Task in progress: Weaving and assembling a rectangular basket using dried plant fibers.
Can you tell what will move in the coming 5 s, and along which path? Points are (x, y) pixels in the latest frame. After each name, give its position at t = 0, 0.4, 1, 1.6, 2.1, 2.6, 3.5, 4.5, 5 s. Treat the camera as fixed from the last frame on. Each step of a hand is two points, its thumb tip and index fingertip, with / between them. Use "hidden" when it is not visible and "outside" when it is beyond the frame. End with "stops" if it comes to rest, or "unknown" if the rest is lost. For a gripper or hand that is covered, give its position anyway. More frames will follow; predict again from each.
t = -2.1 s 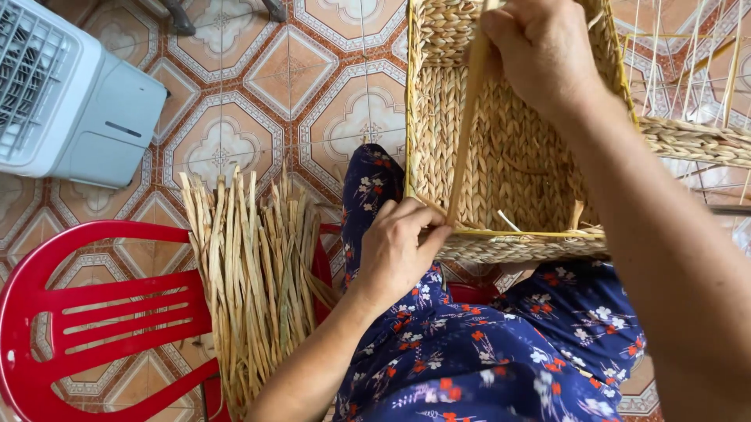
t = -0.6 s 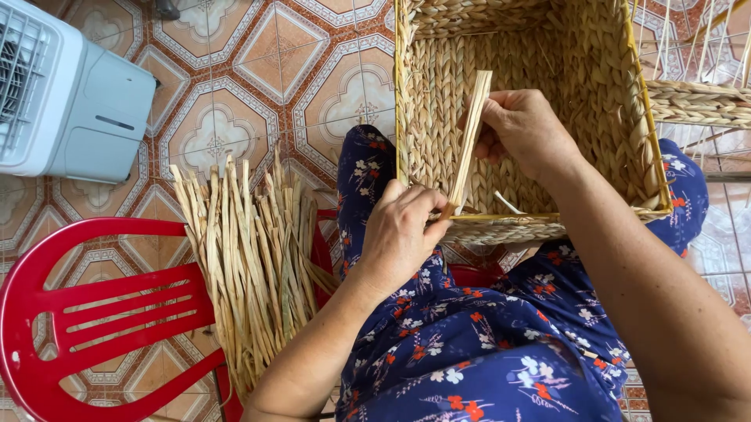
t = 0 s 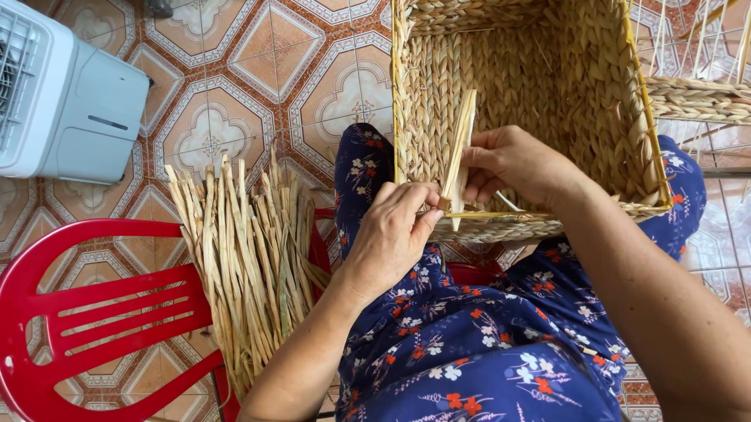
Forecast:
dried fiber strip: (461, 147) (464, 141) (471, 124) (458, 134) (461, 134) (454, 136) (440, 236) (577, 304) (437, 83)
left hand: (440, 213)/(433, 202) (438, 209)/(431, 201) (437, 207)/(429, 205) (438, 215)/(431, 207) (440, 219)/(427, 197) (439, 222)/(428, 200) (440, 206)/(424, 205) (431, 222)/(442, 216) (440, 212)/(434, 209)
right hand: (462, 150)/(454, 166) (464, 151)/(456, 168) (470, 122)/(458, 139) (452, 136)/(442, 155) (454, 134)/(445, 152) (447, 140)/(443, 160) (473, 309)/(472, 295) (551, 292)/(539, 286) (430, 23)/(436, 8)

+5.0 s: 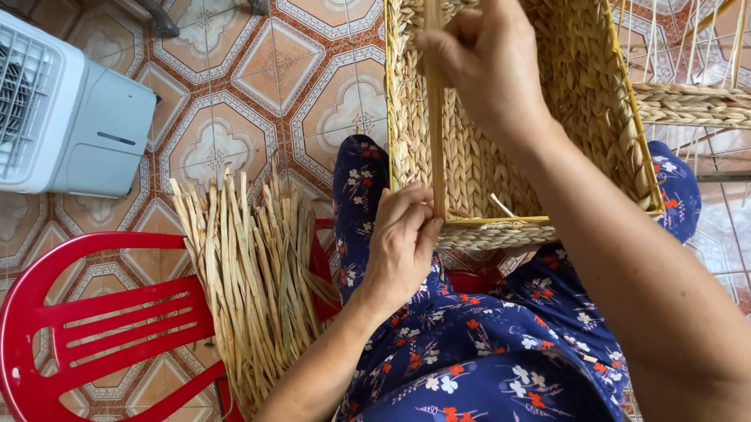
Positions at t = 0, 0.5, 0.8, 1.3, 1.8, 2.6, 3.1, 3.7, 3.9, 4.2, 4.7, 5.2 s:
dried fiber strip: (435, 94) (482, 125) (479, 132) (475, 137) (456, 158) (448, 208) (486, 331) (560, 341) (525, 346) (544, 184) (478, 111) (498, 143)
left hand: (442, 218)/(436, 216) (438, 213)/(434, 214) (443, 224)/(433, 214) (451, 225)/(436, 211) (442, 232)/(432, 207) (440, 214)/(433, 215) (446, 211)/(435, 211) (443, 238)/(448, 221) (439, 227)/(452, 217) (444, 230)/(448, 217) (445, 218)/(439, 214) (465, 231)/(447, 219)
right hand: (427, 36)/(433, 22) (493, 71)/(484, 90) (496, 84)/(483, 109) (487, 91)/(473, 116) (461, 122)/(453, 142) (457, 265)/(460, 257) (458, 281)/(447, 265) (512, 323)/(499, 301) (490, 328)/(475, 310) (504, 179)/(493, 171) (479, 83)/(470, 69) (519, 96)/(501, 122)

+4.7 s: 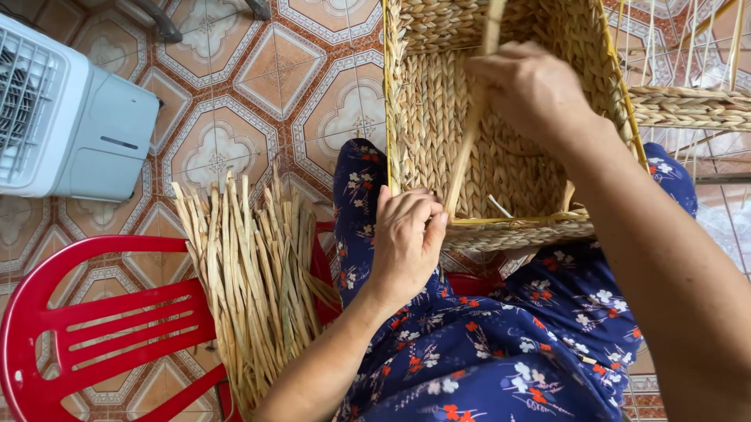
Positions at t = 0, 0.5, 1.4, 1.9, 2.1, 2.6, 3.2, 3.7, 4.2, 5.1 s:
dried fiber strip: (475, 111) (495, 143) (465, 169) (464, 176) (463, 278) (512, 281) (486, 271) (486, 113) (485, 151) (467, 185)
left hand: (444, 219)/(438, 215) (465, 231)/(446, 219) (456, 233)/(443, 218) (448, 218)/(441, 222) (444, 215)/(438, 221) (445, 215)/(440, 218) (446, 227)/(457, 223) (456, 219)/(447, 217) (463, 231)/(450, 221) (461, 221)/(453, 224)
right hand: (476, 84)/(467, 70) (515, 96)/(498, 123) (466, 139)/(459, 168) (468, 255)/(463, 242) (513, 362)/(512, 366) (498, 283)/(489, 271) (483, 262)/(471, 254) (492, 102)/(475, 92) (499, 106)/(485, 131) (472, 262)/(466, 235)

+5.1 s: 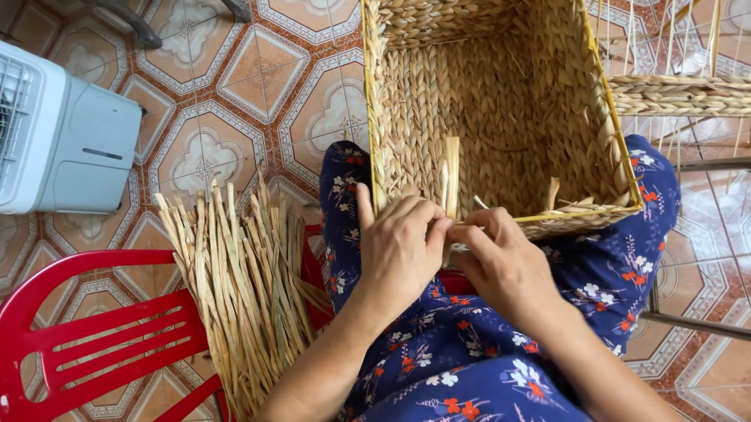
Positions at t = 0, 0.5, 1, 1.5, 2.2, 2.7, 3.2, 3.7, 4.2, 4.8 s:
dried fiber strip: (451, 182) (496, 327) (597, 285) (488, 114) (482, 167) (472, 167) (465, 192) (465, 187) (546, 301) (605, 247)
left hand: (446, 218)/(438, 221) (449, 222)/(432, 226) (446, 233)/(455, 223) (452, 226)/(445, 219) (454, 229)/(443, 211) (449, 230)/(438, 210) (461, 232)/(447, 219) (452, 214)/(441, 209) (456, 218)/(445, 215) (453, 232)/(457, 219)
right hand: (459, 259)/(452, 232) (516, 296)/(496, 271) (526, 255)/(510, 247) (504, 93)/(517, 41) (476, 133)/(467, 148) (457, 136)/(455, 155) (463, 182)/(461, 177) (452, 243)/(457, 219) (567, 284)/(554, 254) (522, 222)/(504, 216)

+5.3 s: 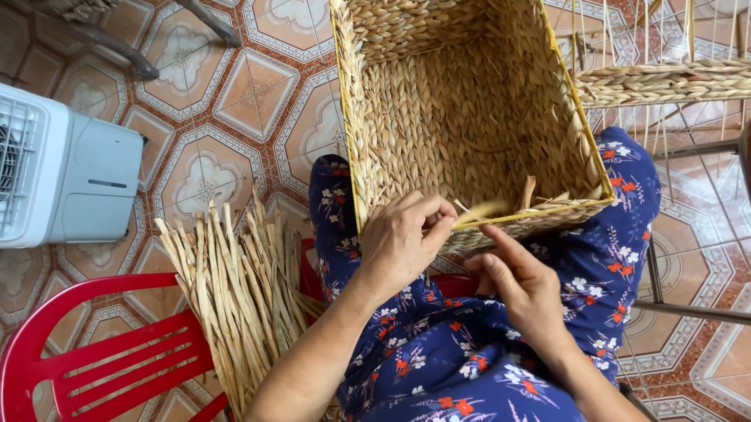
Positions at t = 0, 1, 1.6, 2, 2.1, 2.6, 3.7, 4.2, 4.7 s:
dried fiber strip: (479, 215) (499, 256) (482, 188) (479, 211) (469, 204) (561, 241) (510, 240) (543, 181) (507, 219)
left hand: (450, 221)/(445, 218) (440, 232)/(452, 222) (466, 235)/(474, 214) (470, 232)/(469, 226) (468, 234)/(464, 227) (466, 233)/(466, 218) (466, 223)/(482, 218) (486, 235)/(501, 204) (505, 221)/(496, 217)
right hand: (489, 258)/(484, 230) (513, 280)/(517, 261) (566, 193)/(516, 185) (486, 250)/(480, 228) (500, 247)/(493, 245) (574, 247)/(560, 264) (532, 251)/(527, 257) (585, 192)/(547, 182) (537, 247)/(529, 230)

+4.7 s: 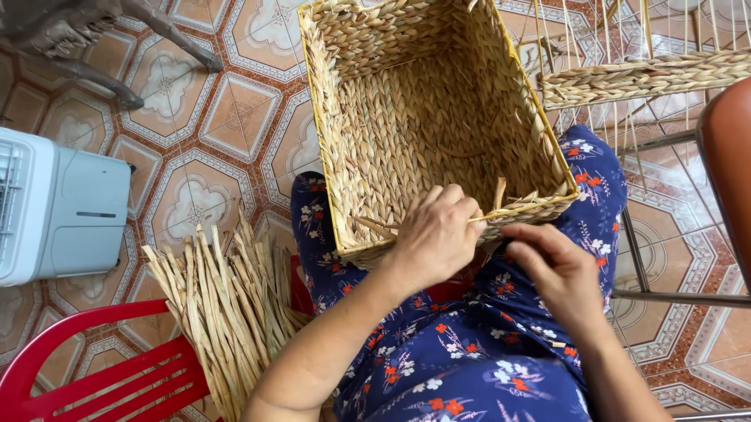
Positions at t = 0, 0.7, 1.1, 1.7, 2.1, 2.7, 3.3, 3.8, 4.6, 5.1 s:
dried fiber strip: (483, 218) (482, 227) (490, 228) (496, 185) (496, 181) (492, 198) (488, 201) (488, 202) (541, 227) (497, 167)
left hand: (482, 221)/(473, 217) (467, 209)/(473, 219) (412, 201)/(420, 196) (486, 212)/(476, 208) (494, 223)/(473, 209) (490, 228)/(476, 201) (485, 220)/(480, 210) (483, 213)/(477, 206) (482, 230)/(490, 214) (492, 204)/(485, 203)
right hand: (516, 243)/(507, 228) (494, 234)/(506, 230) (518, 243)/(515, 222) (514, 174)/(492, 156) (508, 161)/(499, 159) (503, 187)/(498, 176) (504, 213)/(499, 203) (497, 232)/(486, 240) (522, 228)/(518, 218) (511, 164)/(497, 139)

